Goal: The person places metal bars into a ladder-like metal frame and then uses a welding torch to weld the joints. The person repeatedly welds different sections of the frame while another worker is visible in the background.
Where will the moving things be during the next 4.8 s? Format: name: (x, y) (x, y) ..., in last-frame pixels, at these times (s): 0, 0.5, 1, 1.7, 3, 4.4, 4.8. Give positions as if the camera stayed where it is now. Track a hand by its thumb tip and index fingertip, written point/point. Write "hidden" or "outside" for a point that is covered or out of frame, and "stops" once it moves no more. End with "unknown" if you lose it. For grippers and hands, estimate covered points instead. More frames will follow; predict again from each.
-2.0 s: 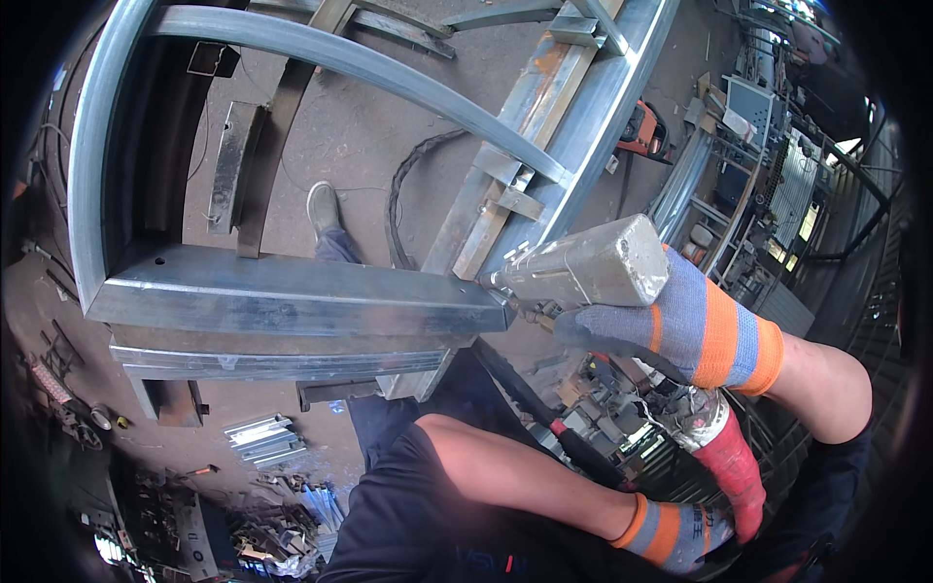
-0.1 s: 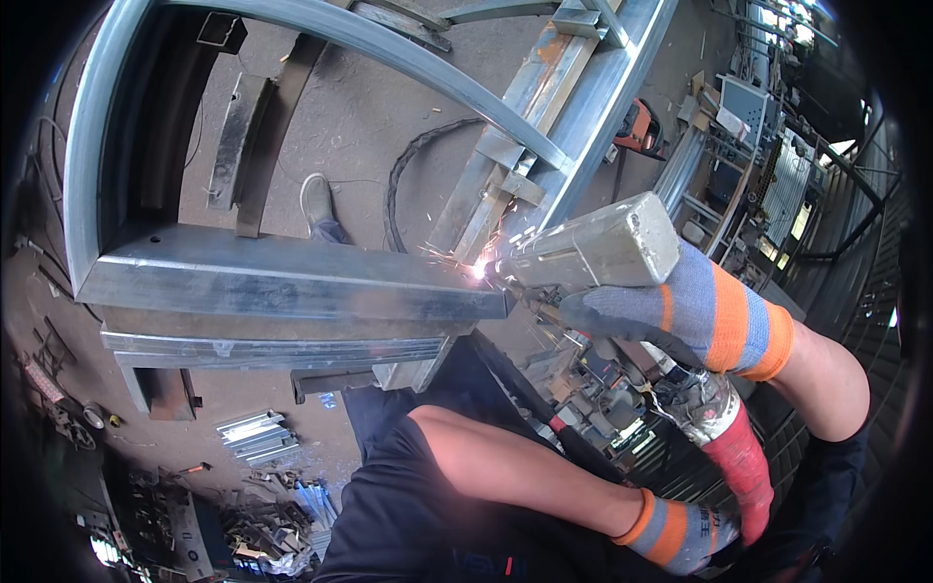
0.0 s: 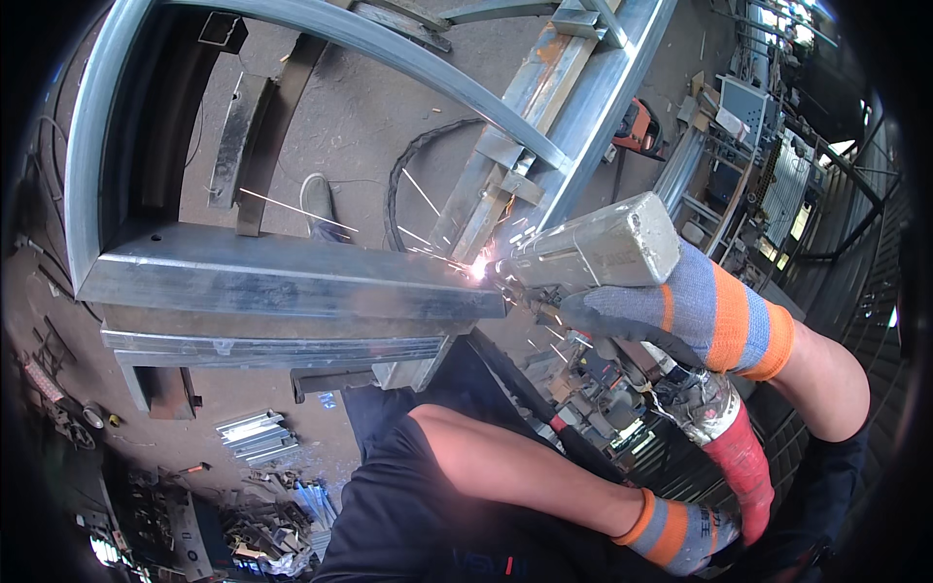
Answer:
silver handheld laser welding torch with cable: (595, 251) (603, 260) (609, 267) (621, 275) (766, 265) (521, 515) outside
left hand: (685, 575)/(686, 563) (686, 575)/(685, 564) (688, 573)/(686, 563) (686, 570)/(683, 559) (670, 536)/(690, 511) (160, 299)/(137, 227) (119, 288)/(136, 220)
right hand: (617, 338)/(561, 305) (623, 342)/(568, 315) (626, 351)/(578, 325) (633, 358)/(586, 339) (713, 386)/(706, 295) (479, 540)/(508, 512) outside

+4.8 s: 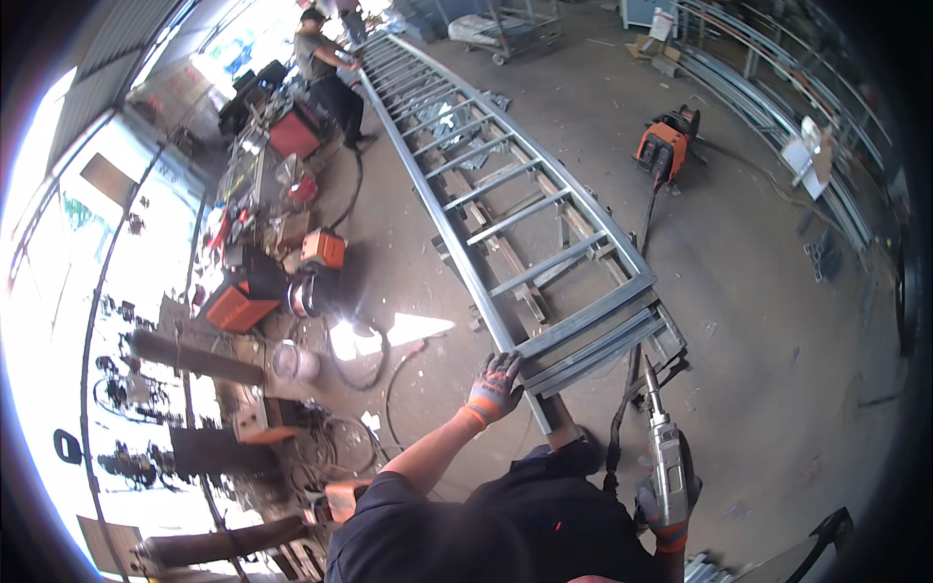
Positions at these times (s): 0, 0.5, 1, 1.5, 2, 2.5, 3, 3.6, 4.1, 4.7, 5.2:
silver handheld laser welding torch with cable: (668, 463) (530, 513) (482, 478) (468, 488) (474, 483) (475, 468) (483, 446) (493, 417) stops
left hand: (522, 389)/(520, 354) (489, 390)/(509, 364) (514, 382)/(519, 352) (536, 326)/(550, 309) (535, 347)/(556, 330) (523, 313)/(527, 302) (522, 314)/(530, 304) (521, 311)/(542, 296) (517, 311)/(542, 298) (517, 318)/(538, 298) (508, 329)/(525, 307)
right hand: (637, 489)/(671, 440) (504, 509)/(544, 482) (459, 459)/(484, 452) (459, 467)/(469, 464) (456, 462)/(488, 464) (456, 456)/(501, 453) (463, 437)/(497, 433) (477, 420)/(506, 402) (475, 421)/(501, 411) (473, 421)/(504, 403) (478, 414)/(506, 414)

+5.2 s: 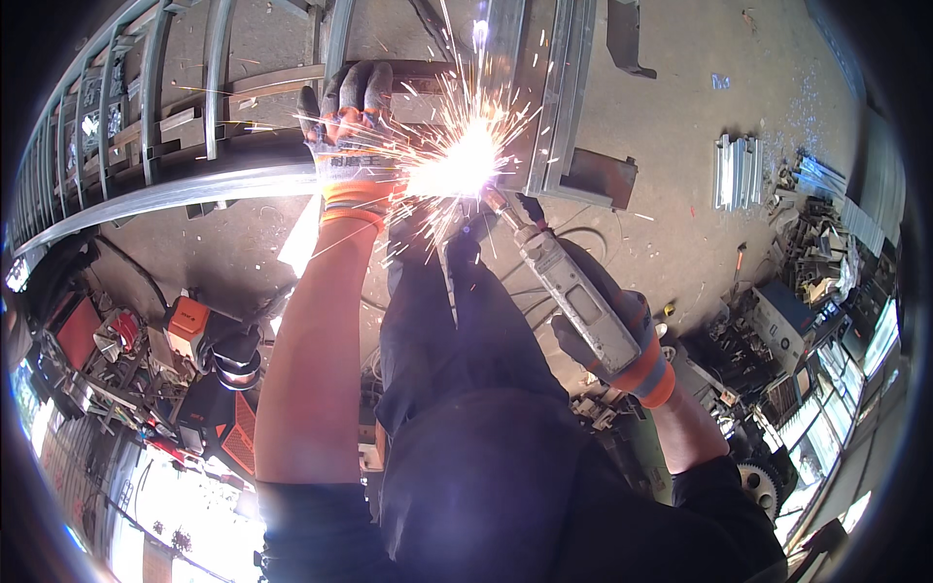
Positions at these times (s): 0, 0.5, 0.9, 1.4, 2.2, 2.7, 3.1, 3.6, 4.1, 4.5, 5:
silver handheld laser welding torch with cable: (577, 297) (580, 303) (580, 305) (583, 309) (585, 314) (586, 319) (573, 315) (676, 319) (863, 431) (812, 57) (443, 24)
left hand: (389, 147)/(372, 101) (389, 130)/(367, 98) (381, 132)/(364, 105) (381, 121)/(363, 98) (380, 126)/(364, 88) (383, 111)/(363, 84) (363, 107)/(361, 77) (415, 182)/(407, 143) (619, 399)/(639, 378) (674, 526)/(682, 514) outside
right hand: (563, 321)/(563, 256) (565, 327)/(562, 267) (567, 327)/(562, 270) (568, 329)/(564, 267) (571, 333)/(569, 277) (570, 340)/(570, 289) (564, 334)/(563, 298) (640, 331)/(652, 309) (813, 440)/(835, 382) (786, 210)/(750, 89) (408, 76)/(433, 77)

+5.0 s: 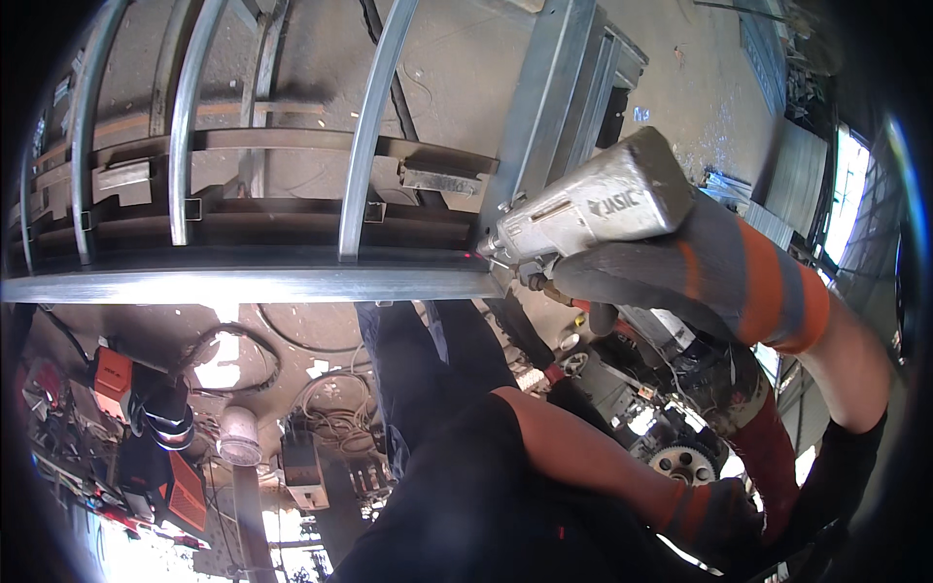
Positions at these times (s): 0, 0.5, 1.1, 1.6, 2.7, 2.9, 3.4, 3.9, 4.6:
silver handheld laser welding torch with cable: (595, 211) (519, 183) (498, 180) (513, 183) (525, 183) (523, 183) (534, 187) (536, 188) (539, 193)
left hand: (727, 567)/(748, 534) (764, 577)/(782, 547) outside/(777, 564) outside/(760, 572) outside/(768, 568) outside/(773, 567) outside/(773, 566) outside/(780, 568) outside/(773, 564)
right hand: (587, 292)/(549, 243) (512, 257)/(487, 214) (466, 239)/(482, 235) (495, 244)/(500, 227) (531, 258)/(494, 229) (529, 264)/(485, 233) (549, 272)/(504, 235) (545, 261)/(503, 233) (553, 275)/(510, 240)

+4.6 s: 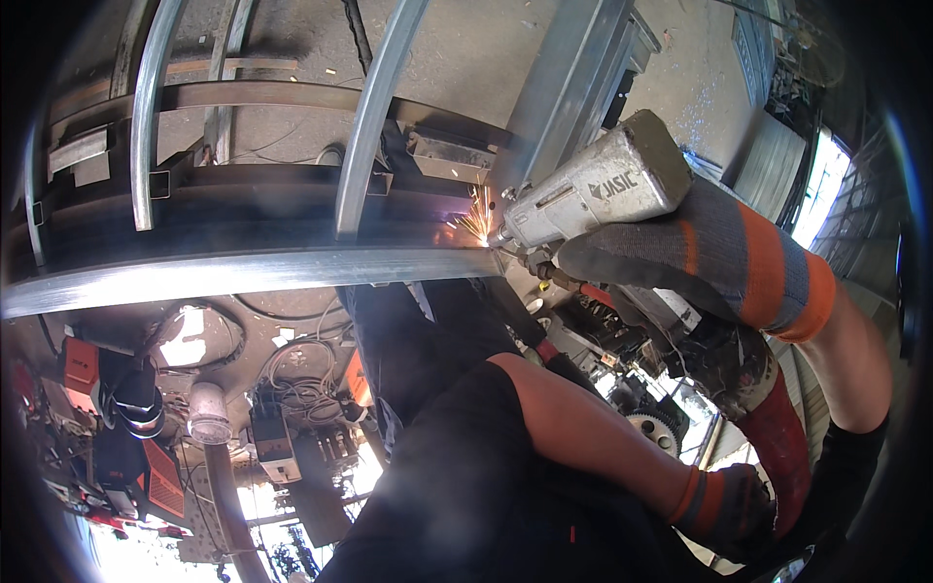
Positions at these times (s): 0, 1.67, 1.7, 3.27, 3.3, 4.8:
silver handheld laser welding torch with cable: (601, 189) (727, 327) (713, 336) (436, 229) (436, 228) (470, 220)
left hand: (744, 561)/(755, 537) (629, 447)/(643, 434) (616, 429)/(628, 417) (426, 231)/(438, 216) (425, 231)/(437, 216) (429, 241)/(438, 219)
right hand: (611, 279)/(561, 235) (695, 353)/(694, 324) (688, 357)/(690, 330) (428, 273)/(461, 269) (427, 273)/(461, 269) (437, 258)/(461, 257)

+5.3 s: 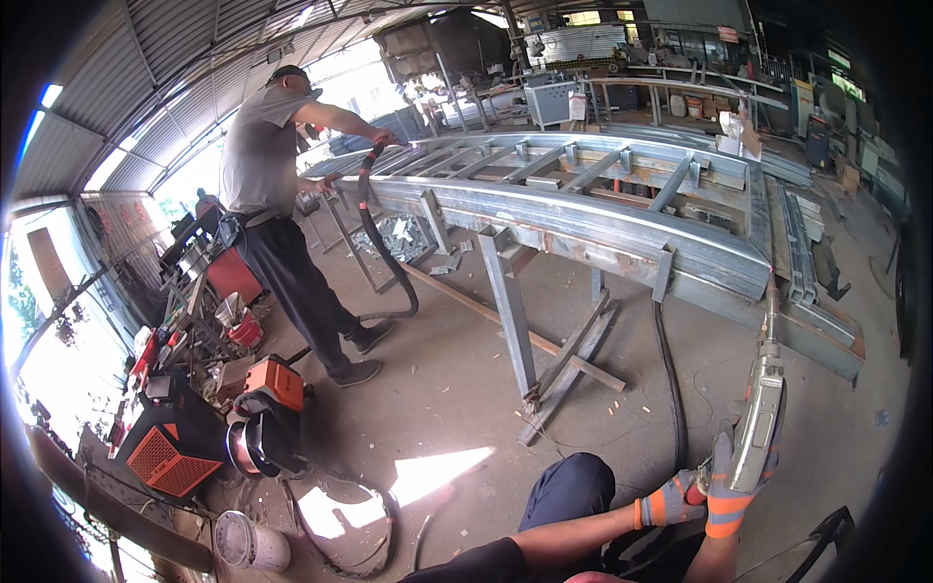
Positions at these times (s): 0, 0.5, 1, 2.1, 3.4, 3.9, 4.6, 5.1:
silver handheld laser welding torch with cable: (760, 415) (758, 419) (756, 420) (733, 435) (713, 434) (721, 432) (717, 438) (695, 449)
left hand: (703, 510)/(718, 485) (704, 514)/(721, 489) (702, 516)/(720, 487) (691, 516)/(711, 493) (687, 496)/(710, 469) unknown
right hand: (721, 440)/(750, 411) (719, 444)/(751, 413) (719, 447)/(749, 418) (693, 460)/(728, 429) (699, 439)/(751, 393) (698, 438)/(739, 393) (691, 441)/(715, 414) (693, 445)/(720, 405)

